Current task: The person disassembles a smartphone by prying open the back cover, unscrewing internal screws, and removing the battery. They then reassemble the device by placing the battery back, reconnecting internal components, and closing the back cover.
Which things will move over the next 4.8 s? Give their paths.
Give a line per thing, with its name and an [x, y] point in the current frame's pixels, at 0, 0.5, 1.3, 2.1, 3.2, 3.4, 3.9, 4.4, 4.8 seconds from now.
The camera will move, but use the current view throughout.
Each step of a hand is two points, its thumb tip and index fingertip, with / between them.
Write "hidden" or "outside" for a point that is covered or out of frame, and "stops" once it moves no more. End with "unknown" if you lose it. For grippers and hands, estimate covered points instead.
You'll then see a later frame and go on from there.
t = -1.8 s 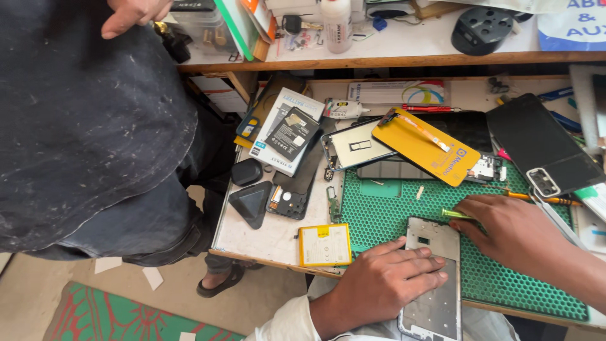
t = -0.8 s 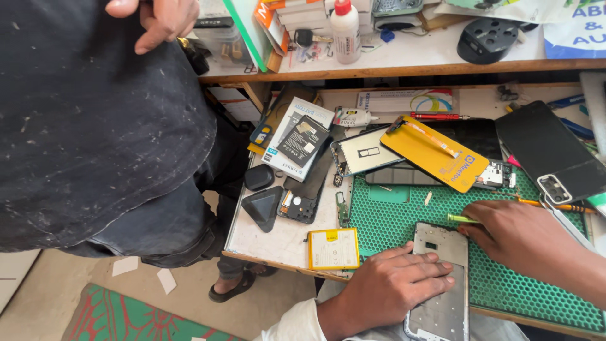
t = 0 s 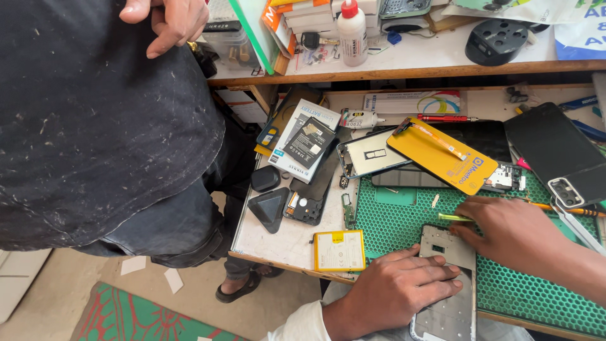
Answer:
silver phone midframe: [445, 284] [444, 286] [446, 285] [410, 270] [393, 309] [396, 307] [418, 310] [392, 247] [398, 262]
green screwdriver: [458, 219] [470, 228] [468, 242] [486, 206] [514, 246] [510, 240] [501, 231] [497, 206] [488, 206]
left hand: [438, 296]/[453, 288] [438, 296]/[452, 288] [440, 297]/[456, 288] [432, 265]/[400, 210] [466, 315]/[398, 254] [470, 315]/[401, 252] [479, 304]/[426, 258] [463, 298]/[419, 196] [464, 309]/[427, 212]
right hand: [452, 231]/[456, 211] [470, 240]/[478, 225] [476, 246]/[482, 231] [458, 223]/[450, 218] [468, 265]/[441, 245] [468, 264]/[443, 247] [461, 247]/[452, 240] [467, 219]/[454, 217] [465, 221]/[458, 224]

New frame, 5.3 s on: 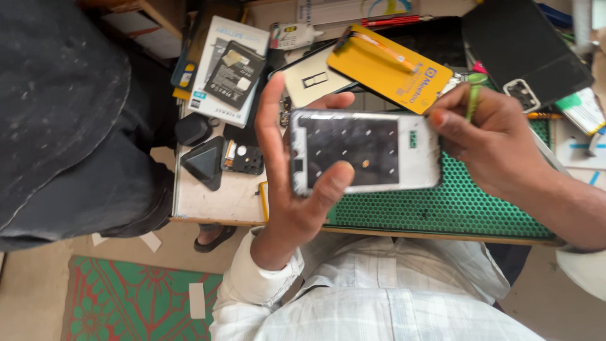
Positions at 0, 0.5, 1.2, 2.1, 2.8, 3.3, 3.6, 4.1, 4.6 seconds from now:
silver phone midframe: [365, 152] [392, 167] [382, 158] [390, 147] [381, 152] [392, 146] [394, 137] [362, 131] [410, 127]
green screwdriver: [473, 98] [478, 237] [431, 243] [420, 189] [413, 203] [440, 215] [428, 208] [455, 152] [434, 165]
left hand: [349, 174]/[285, 82] [352, 112]/[362, 98] [341, 98]/[359, 96] [351, 126]/[366, 127] [345, 130]/[363, 142] [351, 148]/[364, 114] [391, 157]/[350, 97] [339, 107]/[337, 87] [412, 136]/[406, 73]
right hand: [442, 117]/[435, 115] [413, 244]/[439, 187] [390, 223]/[417, 187] [408, 168]/[402, 145] [401, 171]/[402, 161] [440, 178]/[414, 151] [423, 171]/[410, 147] [455, 163]/[461, 149] [443, 154]/[451, 96]

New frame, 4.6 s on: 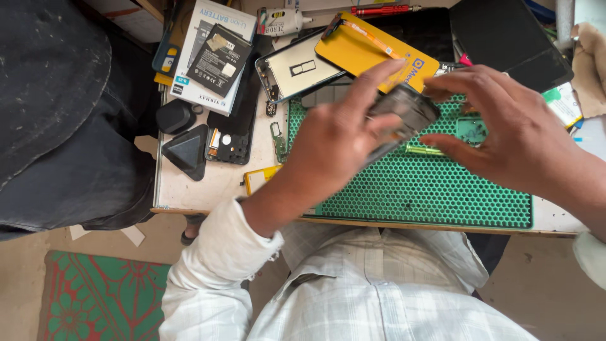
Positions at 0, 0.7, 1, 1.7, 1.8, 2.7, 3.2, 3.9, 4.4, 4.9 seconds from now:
silver phone midframe: [396, 118] [384, 132] [386, 136] [388, 141] [388, 143] [276, 137] [289, 128] [316, 136] [309, 141] [312, 137]
yellow-backed replacement screen with flex cable: [376, 53] [376, 53] [376, 53] [376, 53] [376, 53] [378, 59] [473, 26] [472, 88] [512, 80] [476, 109]
left hand: [398, 127]/[392, 63] [363, 131]/[365, 123] [368, 133]/[362, 135] [366, 132]/[360, 146] [370, 137]/[360, 151] [249, 117]/[253, 89] [275, 137]/[272, 78] [316, 171]/[288, 96] [294, 184]/[278, 102] [299, 177]/[281, 100]
right hand: [427, 146]/[437, 88] [410, 132]/[397, 119] [411, 141]/[403, 130] [415, 147]/[404, 130] [410, 152]/[404, 136] [400, 107]/[425, 44] [494, 62]/[544, 6] [460, 131]/[518, 20] [481, 132]/[496, 42] [459, 172]/[480, 65]

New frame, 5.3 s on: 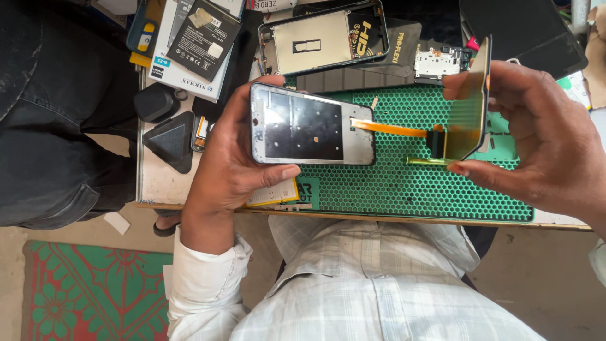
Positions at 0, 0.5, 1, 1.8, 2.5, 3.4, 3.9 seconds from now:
silver phone midframe: [312, 126] [338, 118] [340, 109] [348, 110] [367, 122] [370, 147] [376, 145]
yellow-backed replacement screen with flex cable: [466, 102] [408, 77] [345, 108] [347, 109] [367, 129] [375, 164] [376, 158]
left hand: [299, 178]/[278, 80] [327, 166]/[310, 72] [337, 158]/[315, 70] [336, 155]/[316, 64] [322, 142]/[321, 128] [352, 186]/[333, 165] [359, 172]/[337, 154]
right hand: [455, 168]/[475, 75] [402, 155]/[407, 50] [358, 161]/[340, 81] [360, 158]/[338, 102] [417, 131]/[430, 109] [444, 119]/[429, 126] [424, 130]/[433, 126]

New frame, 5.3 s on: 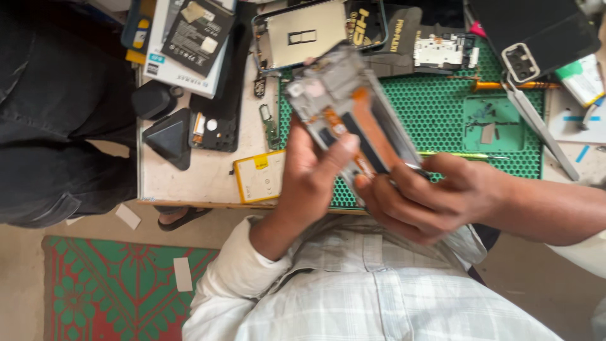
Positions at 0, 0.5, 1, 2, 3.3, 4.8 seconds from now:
silver phone midframe: [358, 123] [323, 124] [137, 109] [346, 141] [361, 158] [361, 158]
left hand: [348, 140]/[332, 92] [309, 136]/[305, 97] [122, 137]/[102, 93] [333, 148]/[332, 104] [349, 158]/[342, 105] [349, 161]/[340, 108]
right hand: [368, 196]/[361, 179] [451, 79]/[461, 31] [408, 71]/[417, 49] [605, 68]/outside unknown

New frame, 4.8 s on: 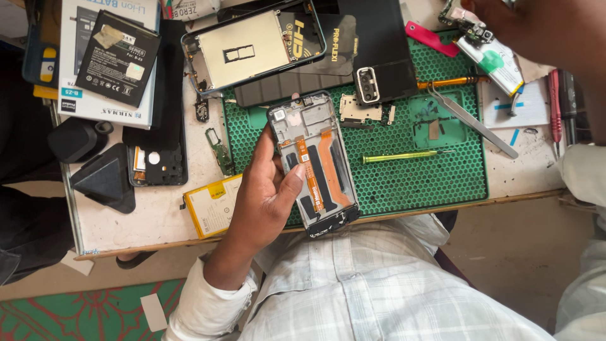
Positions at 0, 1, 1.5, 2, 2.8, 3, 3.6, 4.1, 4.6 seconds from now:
silver phone midframe: [313, 164] [326, 157] [332, 155] [329, 149] stops
phone motherboard: [466, 23] [427, 55] [363, 153] [365, 184] [383, 145] [380, 141] [388, 157] [373, 168] [373, 179]
left hand: [302, 169]/[285, 115] [316, 166]/[296, 111] [327, 163]/[310, 114] [316, 154]/[303, 111] [340, 174]/[301, 112] stops
right hand: [467, 14]/[476, 3] [446, 52]/[431, 45] [348, 143]/[334, 118] [348, 182]/[338, 163] [372, 125]/[357, 106] [368, 121]/[362, 107] [377, 139]/[379, 125] [362, 145]/[347, 124] [370, 164]/[356, 135]

